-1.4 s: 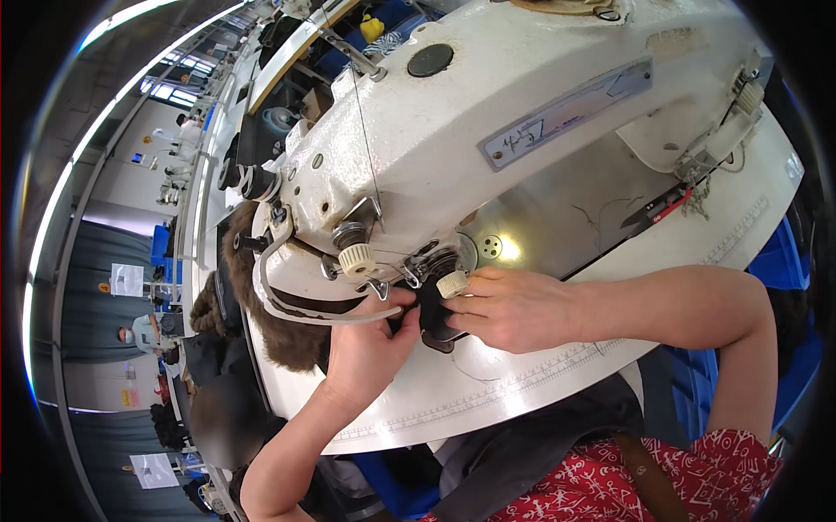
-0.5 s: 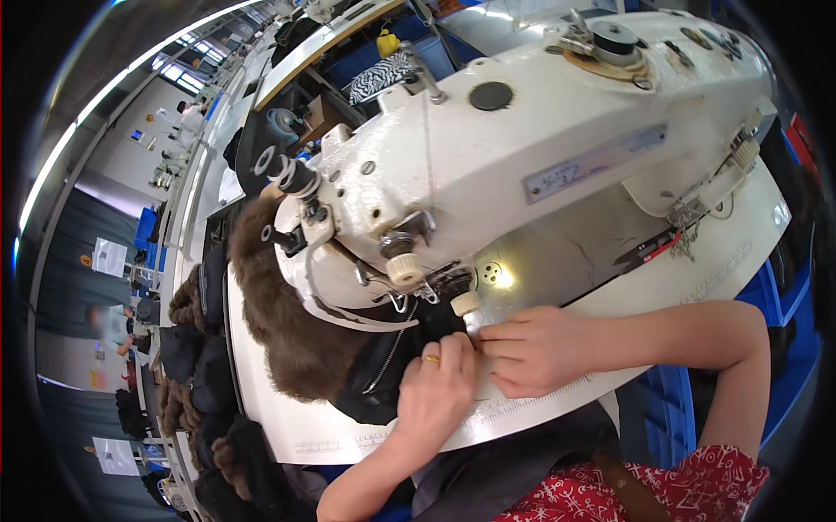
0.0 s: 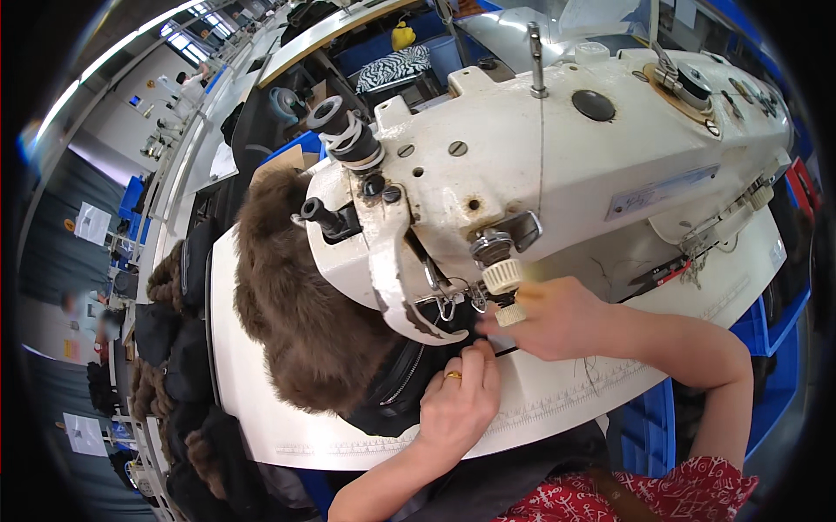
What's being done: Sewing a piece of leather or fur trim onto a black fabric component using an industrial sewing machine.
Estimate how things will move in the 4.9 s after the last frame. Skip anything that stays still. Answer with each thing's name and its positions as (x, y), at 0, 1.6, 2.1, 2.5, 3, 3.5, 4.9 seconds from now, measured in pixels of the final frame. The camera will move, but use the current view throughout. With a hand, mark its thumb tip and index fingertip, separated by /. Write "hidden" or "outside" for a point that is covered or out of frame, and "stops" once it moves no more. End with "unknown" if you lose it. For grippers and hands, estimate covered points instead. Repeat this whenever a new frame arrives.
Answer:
brown fur bag with black zippered lining: (342, 342) (354, 320) (351, 323) (354, 334) (350, 340) (334, 343) (329, 303)
left hand: (475, 366)/(478, 343) (476, 369)/(479, 347) (475, 369)/(478, 357) (486, 381)/(485, 374) (483, 372)/(480, 375) (480, 355)/(478, 353) (421, 370)/(415, 354)
right hand: (517, 328)/(490, 318) (521, 322)/(516, 310) (496, 338)/(476, 330) (515, 341)/(499, 329) (516, 336)/(511, 328) (512, 330)/(514, 322) (467, 328)/(465, 316)

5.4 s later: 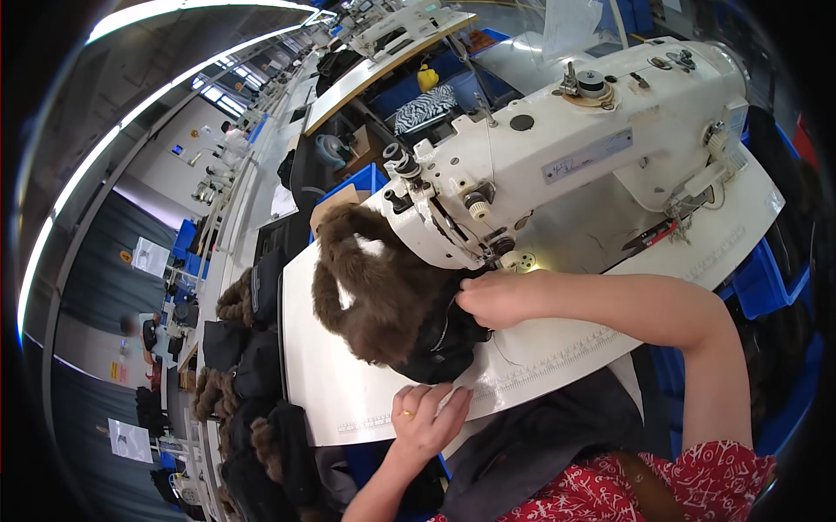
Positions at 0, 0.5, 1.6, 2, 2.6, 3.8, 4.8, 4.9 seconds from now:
brown fur bag with black zippered lining: (398, 298) (405, 298) (403, 286) (396, 297) (395, 295) (399, 314) (389, 313) (390, 311)
left hand: (463, 392)/(466, 383) (458, 377)/(457, 373) (476, 305)/(457, 295) (423, 334)/(433, 301) (446, 382)/(440, 369) (478, 338)/(469, 327) (470, 330)/(469, 324) (469, 330)/(467, 325)
right hand: (485, 312)/(487, 310) (491, 310)/(485, 306) (485, 315)/(488, 304) (491, 326)/(483, 309) (493, 320)/(486, 314) (512, 307)/(505, 297) (518, 306)/(519, 303) (516, 307)/(517, 304)

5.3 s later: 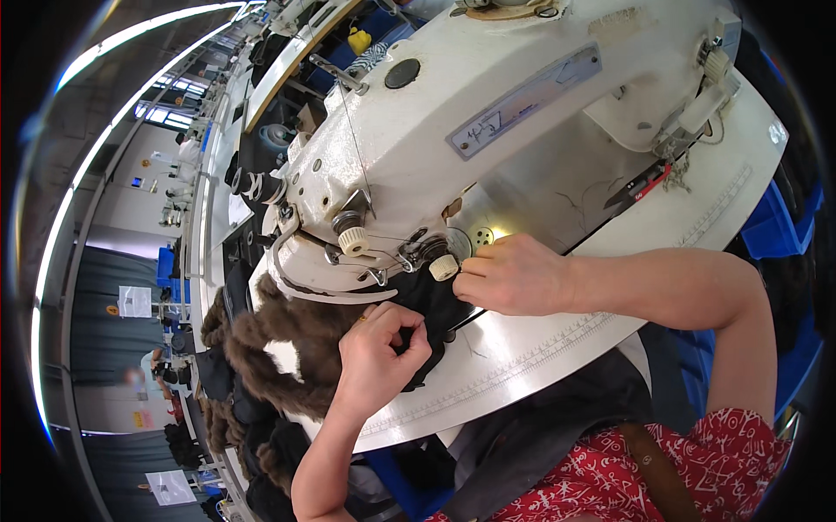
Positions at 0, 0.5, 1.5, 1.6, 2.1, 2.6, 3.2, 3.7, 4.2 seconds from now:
brown fur bag with black zippered lining: (340, 326) (330, 332) (352, 321) (351, 318) (354, 328) (362, 330) (365, 338) (355, 344) (361, 348)
left hand: (423, 334)/(418, 328) (429, 333)/(417, 327) (458, 344)/(458, 331) (464, 345)/(463, 332) (472, 347)/(475, 323) (480, 350)/(479, 327) (481, 348)/(482, 316) (473, 340)/(469, 306) (459, 318)/(460, 295)
right hand: (479, 294)/(484, 289) (473, 302)/(484, 290) (497, 375)/(490, 350) (519, 355)/(508, 338) (506, 297)/(489, 290) (508, 306)/(480, 298) (516, 300)/(499, 291) (515, 302)/(499, 288) (496, 285)/(484, 274)

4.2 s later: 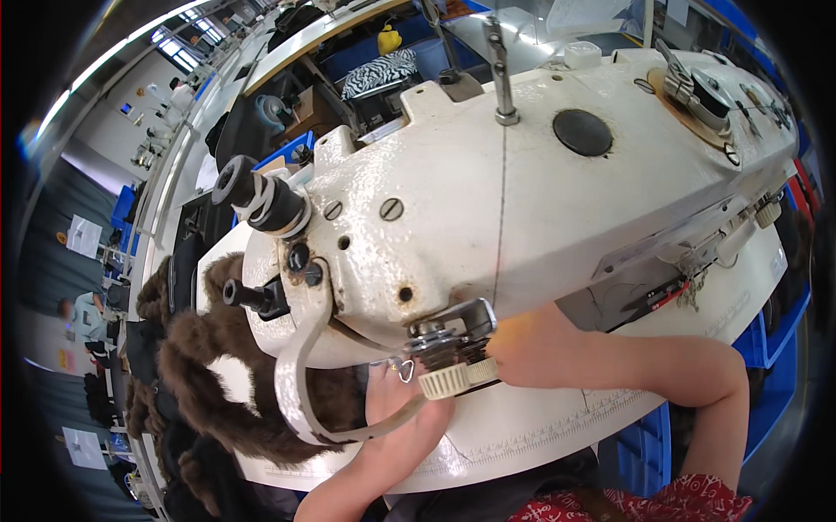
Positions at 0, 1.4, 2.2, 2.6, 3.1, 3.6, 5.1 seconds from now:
brown fur bag with black zippered lining: (320, 391) (317, 418) (308, 409) (306, 404) (320, 391) (325, 385) (309, 462)
left hand: (437, 381)/(445, 357) (453, 412)/(442, 375) (451, 383)/(436, 382) (436, 374)/(427, 360) (442, 358)/(416, 366) (442, 355)/(428, 347) (365, 509)/(305, 476)
right hand: (485, 354)/(475, 340) (493, 368)/(493, 359) (490, 360)/(473, 343) (489, 358)/(482, 347) (491, 353)/(500, 348) (486, 350)/(484, 339) (389, 510)/(392, 508)

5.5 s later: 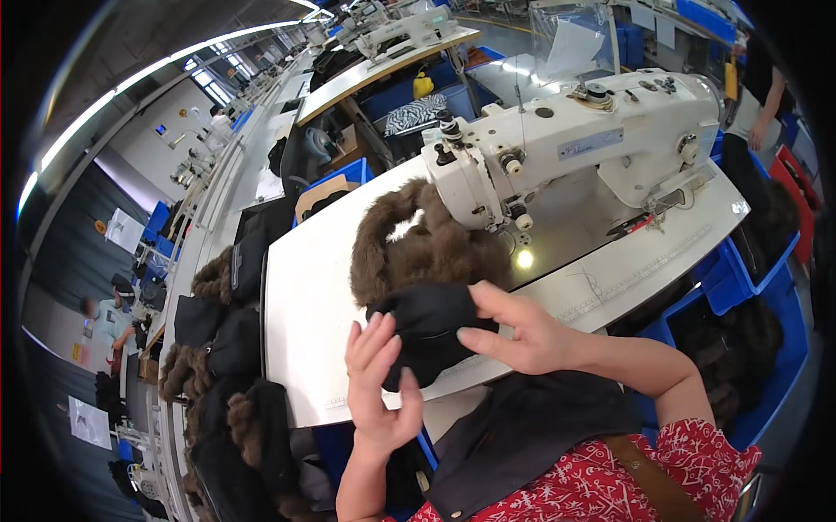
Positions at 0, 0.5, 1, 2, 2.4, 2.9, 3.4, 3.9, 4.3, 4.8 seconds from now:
brown fur bag with black zippered lining: (428, 284) (429, 281) (421, 289) (403, 305) (408, 295) (444, 293) (409, 299) (400, 305) (414, 290) (413, 293)
left hand: (403, 368)/(396, 332) (401, 296)/(396, 285) (389, 304)/(389, 300) (374, 332)/(368, 324) (421, 325)/(391, 314) (389, 337)/(385, 322) (341, 348)/(344, 314) (369, 378)/(375, 354) (432, 414)/(417, 403) (385, 384)/(386, 383)
right hand: (465, 345)/(449, 316) (482, 334)/(446, 295) (477, 314)/(452, 265) (428, 317)/(412, 301) (424, 305)/(417, 293) (398, 328)/(393, 313) (396, 333)/(386, 316) (414, 346)/(391, 297) (435, 355)/(400, 301) (437, 346)/(413, 285)

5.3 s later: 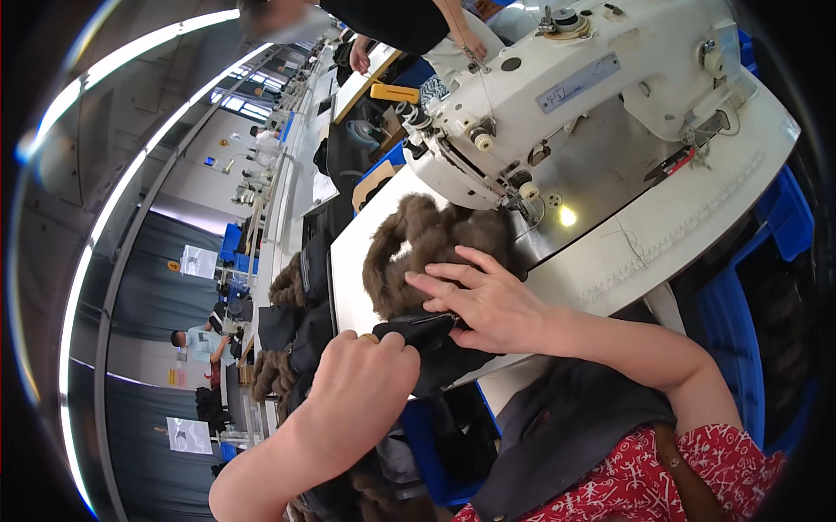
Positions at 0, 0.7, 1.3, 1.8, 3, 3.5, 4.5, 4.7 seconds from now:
brown fur bag with black zippered lining: (434, 287) (435, 296) (431, 304) (425, 312) (432, 312) (438, 312) stops
left hand: (398, 380)/(398, 379) (387, 336)/(389, 317) (396, 315)/(397, 306) (420, 326)/(401, 297) (407, 310)/(392, 274) (407, 309)/(407, 274) (412, 312)/(411, 273) (415, 312)/(414, 282)
right hand: (456, 327)/(417, 275) (428, 334)/(422, 310) (433, 313)/(398, 284) (415, 304)/(382, 302) (428, 282)/(391, 282) (434, 301)/(395, 306) stops

